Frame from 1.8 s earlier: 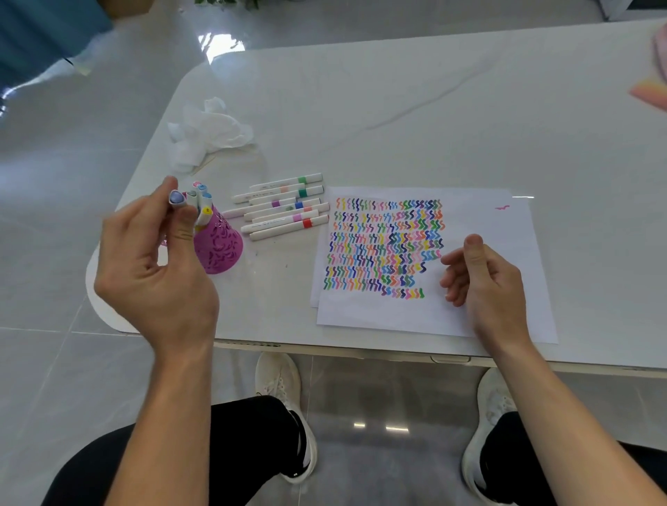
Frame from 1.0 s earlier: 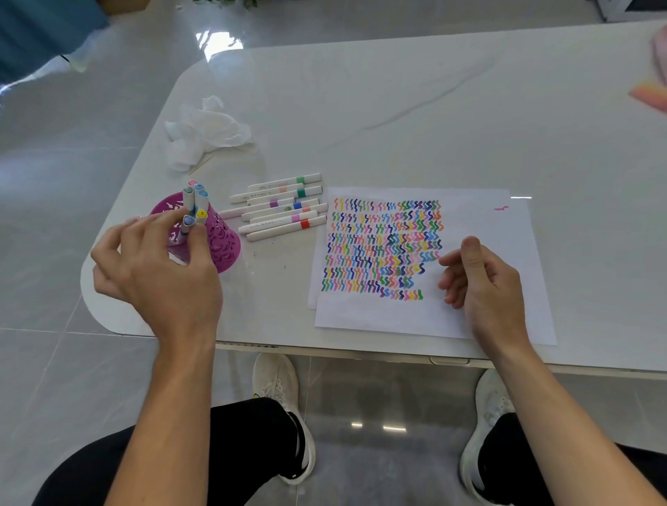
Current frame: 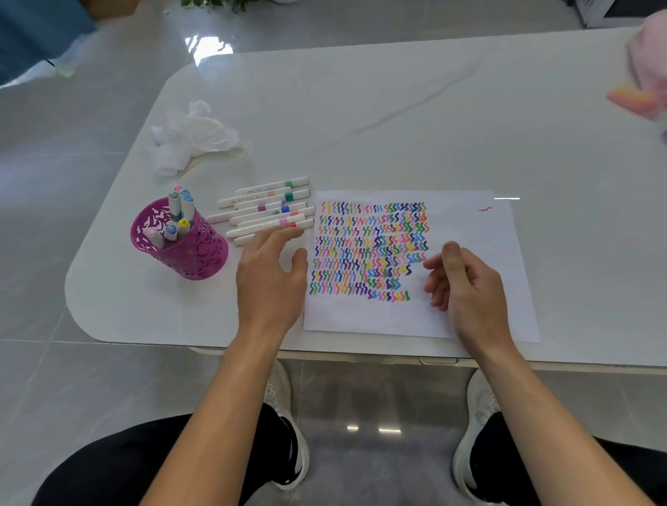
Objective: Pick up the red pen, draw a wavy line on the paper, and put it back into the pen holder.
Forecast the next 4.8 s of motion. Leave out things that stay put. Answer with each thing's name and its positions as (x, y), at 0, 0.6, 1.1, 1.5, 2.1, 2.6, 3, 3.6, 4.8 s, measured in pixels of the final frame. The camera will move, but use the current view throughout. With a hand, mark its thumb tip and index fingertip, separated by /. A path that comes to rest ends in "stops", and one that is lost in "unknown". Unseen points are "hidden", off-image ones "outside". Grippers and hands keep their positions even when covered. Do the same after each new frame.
red marker pen: (275, 232) (272, 249) (307, 236) (375, 259) (428, 295) (430, 298) (455, 256) (459, 275) (464, 283)
left hand: (300, 246)/(298, 223) (293, 248)/(288, 232) (313, 226)/(311, 219) (369, 237)/(359, 198) (407, 289)/(415, 293) (396, 283)/(406, 292) (383, 269)/(384, 263) (381, 283)/(377, 276) (382, 283)/(376, 278)
right hand: (453, 242)/(428, 269) (456, 245)/(433, 266) (450, 247)/(432, 262) (418, 261)/(417, 260) (412, 297)/(413, 290) (409, 293)/(414, 302) (450, 260)/(445, 252) (435, 260)/(436, 250) (433, 271)/(451, 277)

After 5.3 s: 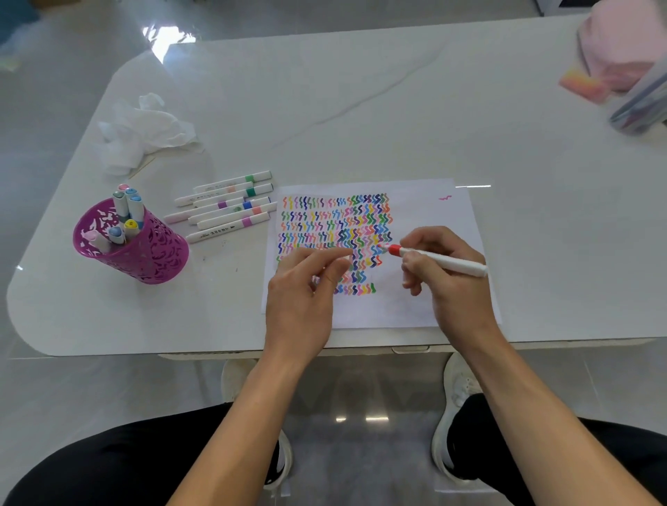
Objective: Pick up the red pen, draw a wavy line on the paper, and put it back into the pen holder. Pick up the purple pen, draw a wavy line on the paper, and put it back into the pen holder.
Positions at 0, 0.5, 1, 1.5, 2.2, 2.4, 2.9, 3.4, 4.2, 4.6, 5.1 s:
red marker pen: (438, 261) (414, 265) (397, 256) (390, 256) (137, 187) (84, 190) (108, 206) (113, 208) (122, 223) (125, 230) (125, 230)
left hand: (344, 258)/(352, 252) (343, 265)/(358, 257) (339, 262)/(356, 263) (336, 256)/(347, 256) (128, 184)/(106, 168) (80, 184)/(55, 161) (89, 191)/(64, 170) (117, 201)/(99, 179) (153, 227)/(135, 201) (239, 236)/(243, 211) (242, 246)/(243, 227)
right hand: (405, 254)/(401, 246) (390, 261)/(384, 260) (380, 259)/(384, 259) (371, 261)/(373, 252) (404, 257)/(406, 232) (400, 260)/(401, 233) (392, 259)/(395, 236) stops

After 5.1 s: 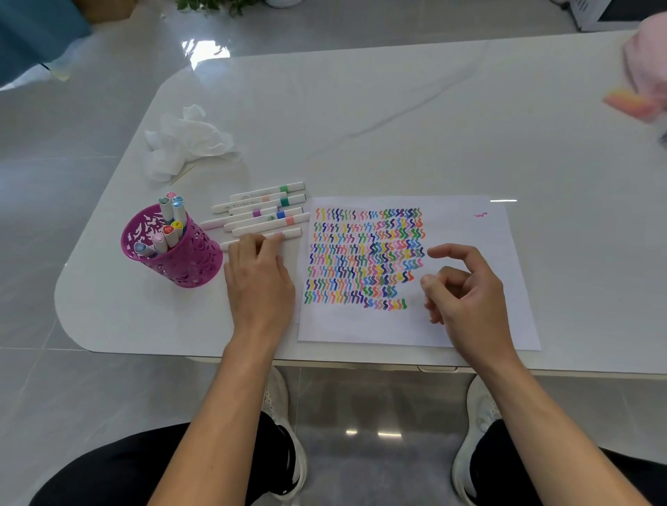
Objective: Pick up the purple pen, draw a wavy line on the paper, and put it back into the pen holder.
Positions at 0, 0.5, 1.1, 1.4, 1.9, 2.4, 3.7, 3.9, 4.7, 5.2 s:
purple marker pen: (262, 239) (266, 257) (305, 244) (380, 284) (406, 292) (405, 287) (458, 260) (446, 271) (461, 281) (458, 280)
left hand: (275, 255)/(276, 236) (280, 256)/(278, 247) (313, 237)/(316, 225) (376, 269)/(370, 233) (391, 285)/(383, 282) (390, 276)/(390, 265) (379, 281)/(382, 273) (374, 286)/(380, 273) (380, 293)/(379, 281) (379, 292)/(378, 282)
right hand: (425, 277)/(429, 256) (425, 277)/(429, 256) (422, 278)/(421, 268) (380, 297)/(389, 289) (398, 298)/(403, 289) (395, 292)/(399, 285) (452, 262)/(449, 250) (455, 270)/(439, 253) (431, 268)/(448, 274) (429, 265)/(447, 274)

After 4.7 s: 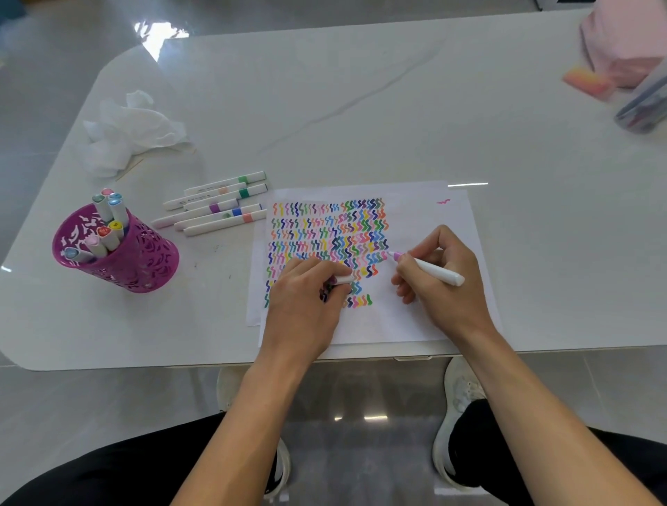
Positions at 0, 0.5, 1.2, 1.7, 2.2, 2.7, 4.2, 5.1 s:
purple marker pen: (428, 268) (426, 268) (446, 262) (433, 247) (412, 258) (406, 255) (32, 217) (96, 200)
left hand: (348, 285)/(347, 274) (347, 285)/(345, 274) (348, 278)/(348, 268) (345, 262)/(358, 250) (350, 269)/(364, 259) (355, 269)/(364, 265) outside (85, 231)/(70, 205)
right hand: (398, 256)/(416, 262) (396, 254)/(415, 262) (417, 245)/(431, 251) (411, 242)/(402, 239) (395, 254)/(399, 256) (388, 252)/(389, 262) (353, 273)/(362, 259) (354, 273)/(355, 266)

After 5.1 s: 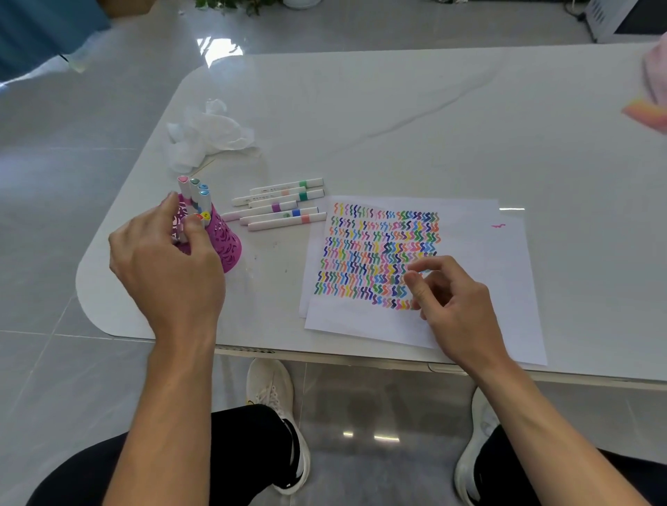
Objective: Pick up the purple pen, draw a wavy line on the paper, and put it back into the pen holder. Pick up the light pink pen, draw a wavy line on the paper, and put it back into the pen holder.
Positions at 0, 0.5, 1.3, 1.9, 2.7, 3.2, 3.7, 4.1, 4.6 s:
light pink marker pen: (287, 221) (287, 221) (286, 231) (303, 228) (432, 291) (439, 301) (451, 275) (480, 286) (469, 292)
left hand: (186, 215)/(174, 193) (298, 239)/(300, 219) (290, 242)/(297, 227) (313, 221)/(314, 215) (406, 280)/(408, 283) (407, 283)/(415, 290) (395, 280)/(397, 276) (394, 283)/(393, 280) (390, 284)/(392, 279)
right hand: (409, 277)/(409, 271) (418, 276)/(422, 270) (430, 275)/(430, 270) (428, 274)/(428, 271) (419, 287)/(418, 282) (418, 294)/(433, 309) (472, 270)/(453, 249) (450, 267)/(453, 268) (438, 272)/(457, 286)

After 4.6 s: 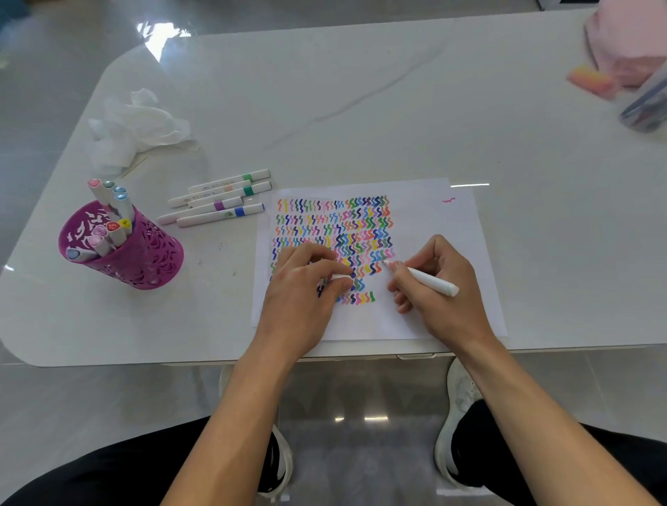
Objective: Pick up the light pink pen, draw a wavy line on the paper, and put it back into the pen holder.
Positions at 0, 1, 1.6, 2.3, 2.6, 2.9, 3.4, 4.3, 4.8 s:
light pink marker pen: (423, 279) (437, 275) (432, 248) (410, 250) (406, 254) (393, 250) (218, 211) (74, 205) (92, 228)
left hand: (345, 277)/(347, 272) (352, 274)/(352, 261) (351, 259)/(364, 260) (362, 263)/(373, 256) (360, 265)/(372, 258) (358, 261)/(358, 251) (217, 202)/(209, 180) (56, 187)/(50, 165) (85, 207)/(105, 211)
right hand: (392, 260)/(412, 273) (402, 257)/(410, 251) (415, 242)/(413, 246) (402, 245)/(395, 255) (399, 249)/(390, 258) (393, 252)/(398, 243) (384, 270)/(385, 259) stops

